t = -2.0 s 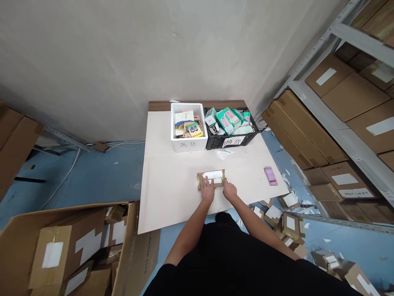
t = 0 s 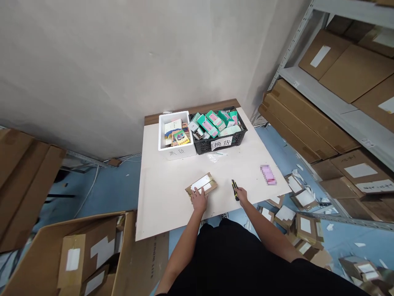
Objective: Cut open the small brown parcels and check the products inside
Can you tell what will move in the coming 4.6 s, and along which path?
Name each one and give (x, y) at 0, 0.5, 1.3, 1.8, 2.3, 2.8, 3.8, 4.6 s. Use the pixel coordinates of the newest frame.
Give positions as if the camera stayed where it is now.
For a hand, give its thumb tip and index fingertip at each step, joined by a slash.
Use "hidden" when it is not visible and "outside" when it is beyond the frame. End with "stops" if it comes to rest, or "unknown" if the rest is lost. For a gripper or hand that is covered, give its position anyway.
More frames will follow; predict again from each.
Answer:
small brown parcel with white label: (201, 187) (207, 184) (211, 186) (214, 184) (218, 183) (218, 183) (215, 183) (205, 177)
black and yellow utility knife: (235, 189) (234, 179) stops
translucent plastic wrap: hidden hidden (219, 185) (219, 185) (219, 185) (219, 185) (219, 185) (209, 178)
left hand: (206, 195)/(201, 188) (204, 187)/(199, 179) (201, 186)/(202, 187) (208, 186)/(207, 184) (209, 184)/(207, 181) (211, 188)/(212, 182) (220, 199)/(215, 198) (213, 192)/(208, 191)
right hand: (236, 188)/(236, 189) (217, 199)/(209, 186) (220, 189)/(215, 180) (216, 188)/(216, 173) (225, 183)/(227, 171) (227, 182)/(226, 176) (219, 182)/(219, 175) unknown

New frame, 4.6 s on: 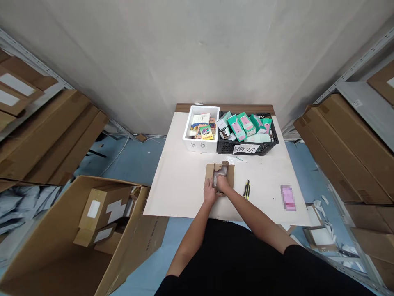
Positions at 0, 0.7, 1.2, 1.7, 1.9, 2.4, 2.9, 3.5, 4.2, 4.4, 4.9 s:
small brown parcel with white label: (219, 177) (221, 178) (196, 176) (195, 173) (190, 175) stops
translucent plastic wrap: (225, 181) (218, 174) (216, 177) (219, 174) (222, 175) (223, 176) (213, 175) (217, 181) stops
yellow and pink card pack: hidden hidden (229, 182) (225, 179) (226, 181) (238, 185) (239, 182) (236, 184) (236, 180) (233, 171) (228, 166)
left hand: (223, 195)/(218, 192) (223, 194)/(219, 190) (196, 190)/(195, 190) (198, 187)/(201, 179) (216, 189)/(221, 183) (221, 190)/(224, 183) (210, 189)/(204, 183) (227, 188)/(226, 184) (232, 184)/(232, 180) (227, 178)/(226, 171) (231, 174)/(230, 165)

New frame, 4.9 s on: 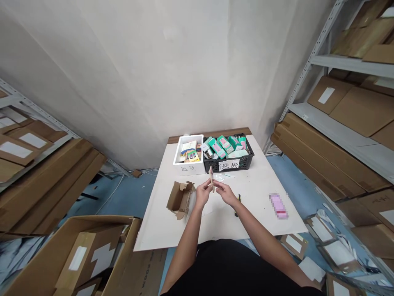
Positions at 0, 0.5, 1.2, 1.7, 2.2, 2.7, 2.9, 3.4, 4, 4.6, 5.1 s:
translucent plastic wrap: (207, 203) (207, 203) (207, 203) (207, 203) (207, 203) (207, 203) (207, 203) (207, 203) (207, 203) (218, 200) (207, 206)
yellow and pink card pack: (211, 179) (209, 206) (208, 218) (208, 208) (218, 179) (213, 173) (209, 170) (199, 163) (193, 156) stops
left hand: (213, 185)/(212, 178) (202, 202)/(201, 199) (204, 219)/(206, 212) (203, 209)/(202, 207) (212, 184)/(210, 179) (209, 179)/(208, 172) (211, 179)/(210, 172) (192, 165)/(191, 160) (203, 213)/(203, 207) (221, 216)/(224, 203) (177, 206)/(178, 201)
right hand: (215, 189)/(213, 181) (237, 190)/(235, 183) (225, 207)/(223, 202) (222, 201)/(221, 196) (221, 182)/(221, 176) (219, 177)/(218, 172) (214, 180)/(211, 174) (202, 165)/(203, 160) (217, 202)/(215, 198) (220, 200)/(219, 203) (213, 199)/(215, 196)

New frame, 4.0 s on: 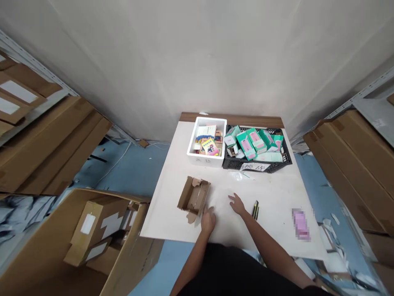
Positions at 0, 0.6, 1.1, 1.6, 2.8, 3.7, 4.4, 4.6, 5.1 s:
small brown parcel with white label: (194, 197) (194, 197) (194, 195) (204, 208) (309, 256) hidden hidden hidden hidden
translucent plastic wrap: (222, 202) (235, 208) (226, 220) (200, 198) (315, 264) hidden hidden hidden hidden
left hand: (214, 214)/(215, 206) (234, 223)/(238, 209) (187, 205)/(188, 197) (205, 227)/(201, 219) (283, 270)/(288, 272) (308, 294)/(320, 290) (194, 274)/(196, 256) (139, 288)/(136, 269) outside
right hand: (230, 203)/(227, 197) (237, 208)/(234, 208) (234, 213)/(235, 206) (202, 206)/(202, 206) (302, 291)/(301, 285) outside/(318, 287) (220, 269)/(218, 253) (171, 271)/(168, 254) (92, 281)/(83, 268)

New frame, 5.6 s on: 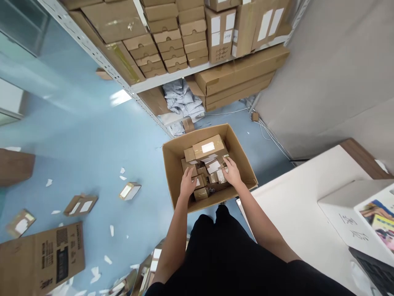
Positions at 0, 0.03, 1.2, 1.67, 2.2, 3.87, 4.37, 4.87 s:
black and yellow utility knife: hidden hidden hidden hidden hidden outside outside (328, 256)
small brown parcel with white label and shiny tape: hidden hidden (202, 179) (198, 181) (202, 168) (309, 249) (313, 254) (313, 256)
left hand: (195, 178)/(193, 168) (195, 177)/(193, 167) (205, 180)/(197, 176) (196, 183)/(190, 178) unknown

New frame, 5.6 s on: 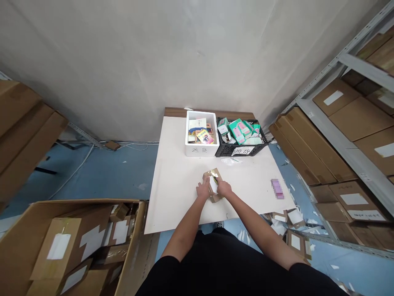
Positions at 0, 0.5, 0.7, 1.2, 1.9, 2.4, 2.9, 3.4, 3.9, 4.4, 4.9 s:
black and yellow utility knife: (215, 180) (226, 198) (239, 195) (241, 192) (242, 189) (239, 190) (242, 191) (238, 190) (240, 196) (231, 172) (233, 190)
small brown parcel with white label and shiny tape: (214, 185) (216, 183) (218, 182) (221, 182) (219, 182) (219, 181) (219, 181) (218, 182) (223, 184) (222, 187) (217, 187)
left hand: (216, 194)/(210, 176) (215, 194)/(210, 175) (221, 191)/(213, 177) (222, 189)/(217, 180) (225, 189)/(222, 180) (224, 189)/(222, 180) (224, 188)/(223, 179) (223, 190)/(222, 181) (219, 181)/(218, 173) (211, 194)/(209, 192) (217, 197)/(220, 185)
right hand: (217, 190)/(216, 178) (230, 209)/(225, 197) (239, 201)/(240, 192) unknown

